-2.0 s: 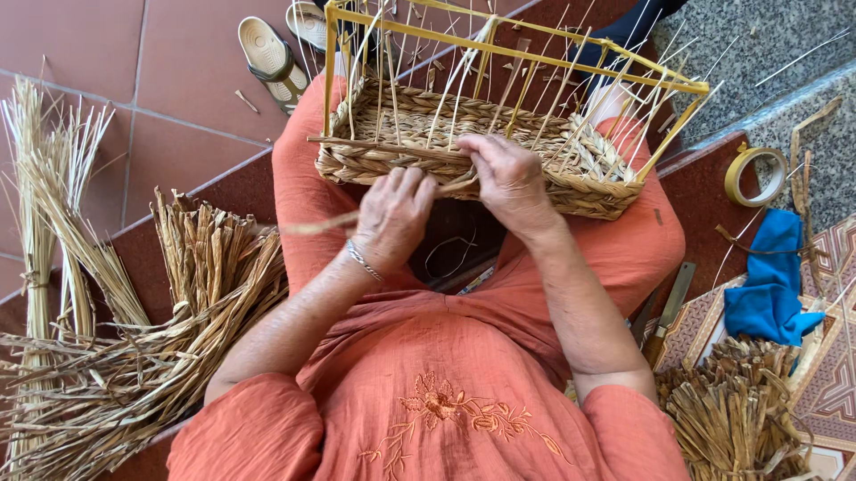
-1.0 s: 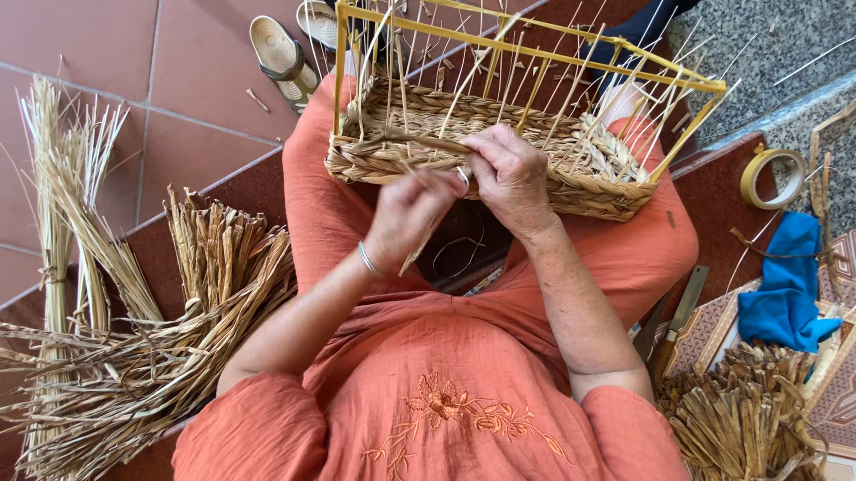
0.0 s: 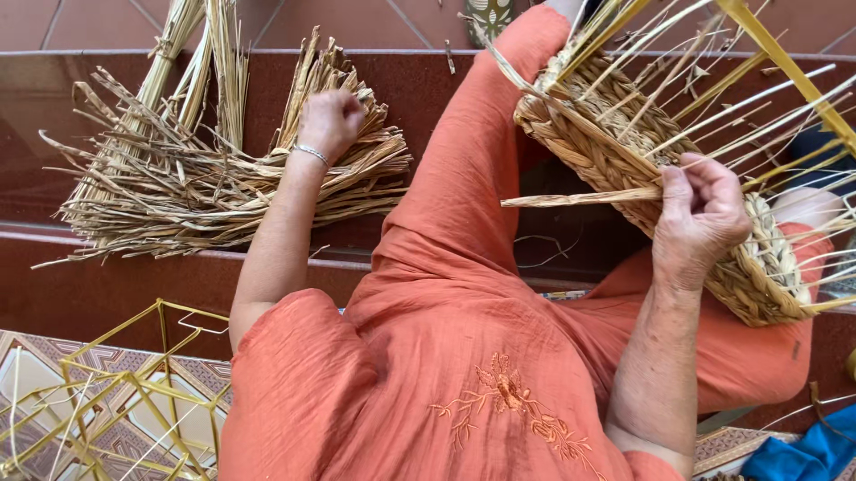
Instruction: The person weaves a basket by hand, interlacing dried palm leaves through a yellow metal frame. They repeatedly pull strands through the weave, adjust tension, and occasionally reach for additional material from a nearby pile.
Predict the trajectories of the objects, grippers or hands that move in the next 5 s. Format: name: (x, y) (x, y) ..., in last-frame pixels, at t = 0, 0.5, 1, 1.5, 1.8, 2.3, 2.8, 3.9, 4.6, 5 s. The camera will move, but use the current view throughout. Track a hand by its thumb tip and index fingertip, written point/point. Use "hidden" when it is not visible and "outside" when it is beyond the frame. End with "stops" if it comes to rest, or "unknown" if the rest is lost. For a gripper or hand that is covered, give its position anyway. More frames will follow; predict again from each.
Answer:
woven basket with yellow metal frame: (689, 171) (692, 158) (712, 179) (713, 185) (715, 184) (722, 187) (734, 166) (743, 151) (738, 175) (719, 177)
long dried palm leaf strand: hidden hidden (435, 94) (502, 42) (497, 40) (483, 22) (479, 20) (430, 103) (405, 17) outside
left hand: (365, 94)/(363, 96) (348, 94)/(345, 90) (542, 142)/(543, 130) (626, 207)/(630, 194) (589, 216)/(607, 192) (612, 139)/(640, 123) (680, 130)/(665, 119) (585, 87)/(581, 69) (583, 135)/(604, 120) (613, 136)/(604, 125)
right hand: (671, 171)/(686, 162) (672, 170)/(684, 164) (657, 189)/(673, 190) (644, 209)/(655, 213) (651, 180)/(681, 170) (637, 189)/(645, 177) (661, 164)/(665, 145) (655, 109)/(676, 102) (611, 169)/(625, 145) (625, 168)/(630, 153)

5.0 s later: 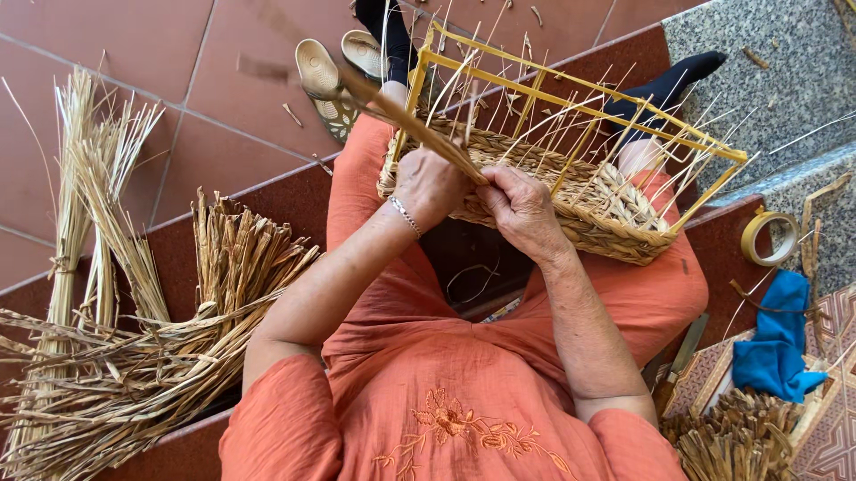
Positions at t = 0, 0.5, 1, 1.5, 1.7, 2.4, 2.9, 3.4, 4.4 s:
woven basket with yellow metal frame: (548, 163) (548, 163) (548, 165) (544, 163) (541, 162) (550, 157) (558, 152) (548, 140) (531, 141)
long dried palm leaf strand: (368, 96) (312, 103) (321, 167) (292, 184) (315, 184) (314, 227) (330, 233) (348, 251) (374, 256)
left hand: (467, 166)/(455, 162) (473, 228)/(472, 215) (412, 188)/(410, 181) (422, 202)/(419, 187) (437, 179)/(424, 165) (448, 182)/(448, 174) (416, 154)/(398, 149) (418, 158)/(400, 162) (251, 213)/(223, 195)
right hand: (481, 186)/(478, 175) (465, 186)/(466, 171) (469, 177)/(477, 185) (467, 164)/(477, 141) (457, 177)/(452, 164) (460, 158)/(460, 150) (440, 154)/(447, 157) (443, 152)/(454, 159) (439, 159)/(452, 162)

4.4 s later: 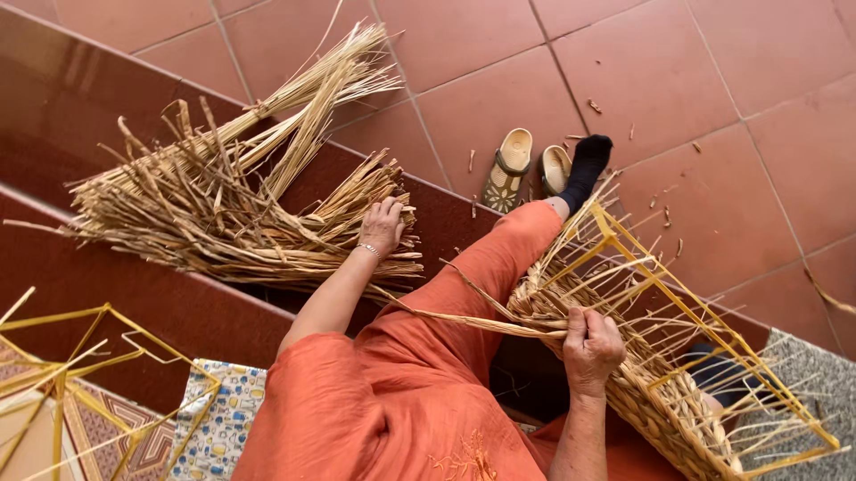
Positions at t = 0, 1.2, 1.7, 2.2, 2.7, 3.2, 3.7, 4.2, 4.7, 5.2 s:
woven basket with yellow metal frame: (655, 354) (638, 365) (645, 367) (664, 382) (667, 386) (660, 384) (669, 388) (666, 384) (667, 385) (658, 378)
long dried palm leaf strand: (461, 319) (457, 332) (456, 336) (452, 346) (486, 358) hidden hidden hidden hidden hidden
twisted dried palm leaf strand: hidden hidden (341, 240) (435, 272) (457, 273) (459, 272) (450, 245) (497, 244) (455, 282) (505, 300)
left hand: (412, 216)/(412, 191) (417, 240)/(417, 226) (447, 230)/(444, 224) (528, 312)/(542, 314) (547, 349)/(554, 340) (511, 368)/(526, 335) (530, 329)/(549, 324) (556, 316)/(557, 305) (517, 340)/(546, 310) (509, 302)/(502, 293)
right hand: (575, 303)/(579, 313) (567, 320)/(570, 326) (563, 323)/(568, 331) (563, 349)/(572, 346) (558, 361)/(567, 362) (564, 341)/(591, 332) (546, 348)/(551, 336) (559, 346)/(561, 336) (545, 342)/(544, 334) (550, 325)/(573, 323)

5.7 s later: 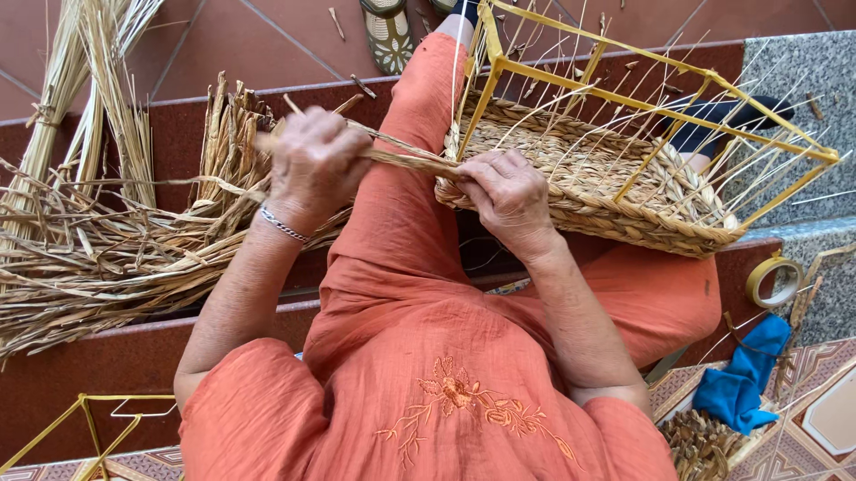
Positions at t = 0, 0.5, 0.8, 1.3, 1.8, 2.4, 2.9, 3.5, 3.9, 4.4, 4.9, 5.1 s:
woven basket with yellow metal frame: (609, 150) (611, 147) (608, 145) (604, 144) (586, 136) (586, 139) (602, 137) (599, 139) (604, 139) (622, 140) (655, 138) (642, 220)
twisted dried palm leaf strand: (374, 154) (469, 87) (494, 56) (523, 84) (384, 121) (395, 113) (355, 95) (374, 108) (368, 101) (423, 67) hidden hidden
thin dried palm leaf strand: hidden hidden hidden hidden hidden (207, 120) (299, 128) (302, 116) (299, 112) (322, 113) (731, 92) (655, 158)
left hand: (379, 150)/(359, 148) (461, 120)/(471, 96) (458, 124)/(477, 99) (418, 108)/(423, 99) (275, 121)/(275, 102) (225, 130)/(227, 108) (434, 145)/(430, 135) (437, 175)/(427, 161) (425, 145)/(417, 142) (395, 138)/(395, 124) (492, 174)/(484, 103) (501, 255)/(504, 195)
right hand: (465, 186)/(466, 170) (484, 150)/(493, 134) (468, 158)/(467, 147) (472, 160)/(478, 137) (481, 146)/(486, 131) (478, 152)/(481, 142) (474, 157)/(482, 138) (466, 158)/(466, 138) (461, 162)/(462, 148) (481, 131)/(487, 128) (790, 253)/(797, 236) (738, 304)/(746, 289)

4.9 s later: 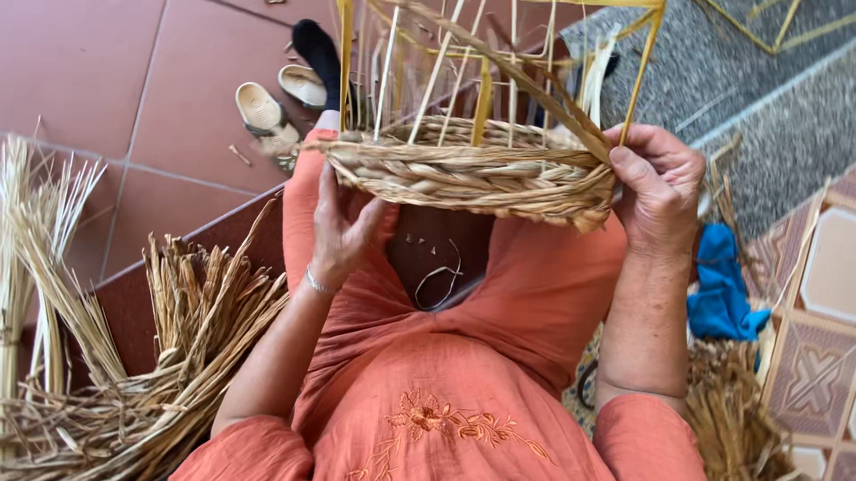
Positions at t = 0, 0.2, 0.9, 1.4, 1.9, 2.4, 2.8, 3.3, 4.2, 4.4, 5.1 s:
woven basket with yellow metal frame: (475, 120) (510, 184) (514, 220) (514, 231) (512, 226) (509, 236) (501, 218) (512, 225) (525, 226) (522, 224) (517, 221)
thin dried palm leaf strand: (502, 67) (497, 135) (507, 240) (518, 168) (542, 182) (542, 271) hidden hidden hidden hidden hidden
left hand: (381, 202)/(348, 153) (421, 263)/(393, 213) (507, 304)/(525, 290) (579, 249)/(574, 216) (582, 268)/(576, 261) (521, 284)/(540, 258) (493, 278)/(483, 272) (518, 297)/(526, 286) (556, 226)/(557, 231) (528, 279)/(539, 288) (504, 292)/(510, 267)
right hand: (612, 154)/(608, 141) (625, 214)/(623, 199) (591, 270)/(598, 257) (601, 275)/(603, 269) (597, 272)/(598, 264) (584, 285)/(586, 274) (587, 259)/(601, 253) (580, 278)/(579, 264) (585, 272)/(588, 265) (571, 268)/(578, 261) (564, 251)/(574, 236)

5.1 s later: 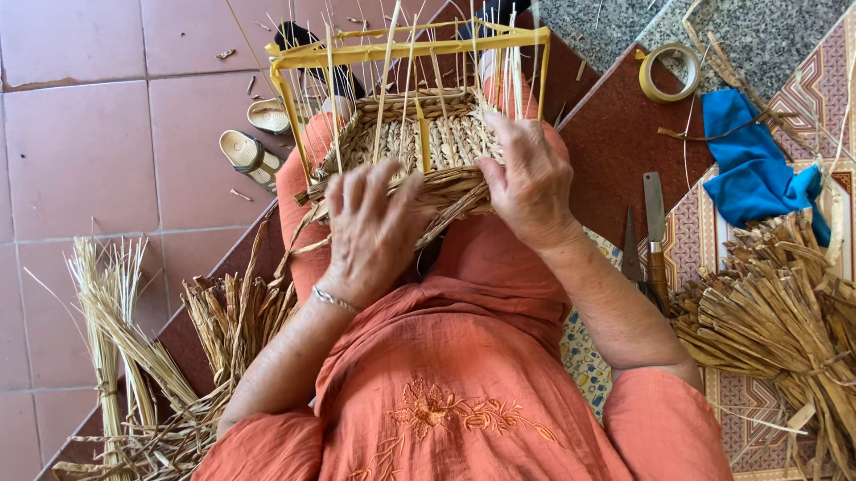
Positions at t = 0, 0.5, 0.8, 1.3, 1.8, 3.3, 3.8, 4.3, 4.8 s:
pale dried palm leaf strand: hidden hidden hidden hidden hidden (207, 208) (301, 180) (339, 187) (258, 75)
left hand: (429, 213)/(419, 184) (400, 179)/(411, 157) (432, 160)/(431, 152) (456, 215)/(454, 197) (404, 183)/(397, 173) (333, 206)/(325, 204) (450, 187)/(448, 174) (394, 223)/(398, 202) (419, 187)/(428, 159)
right hand: (483, 152)/(482, 131) (467, 176)/(463, 158) (477, 169)/(476, 155) (461, 167)/(458, 156) (457, 150)/(463, 149) (465, 164)/(472, 161) (467, 186)/(475, 185) (455, 165)/(432, 152) (445, 155)/(454, 131)

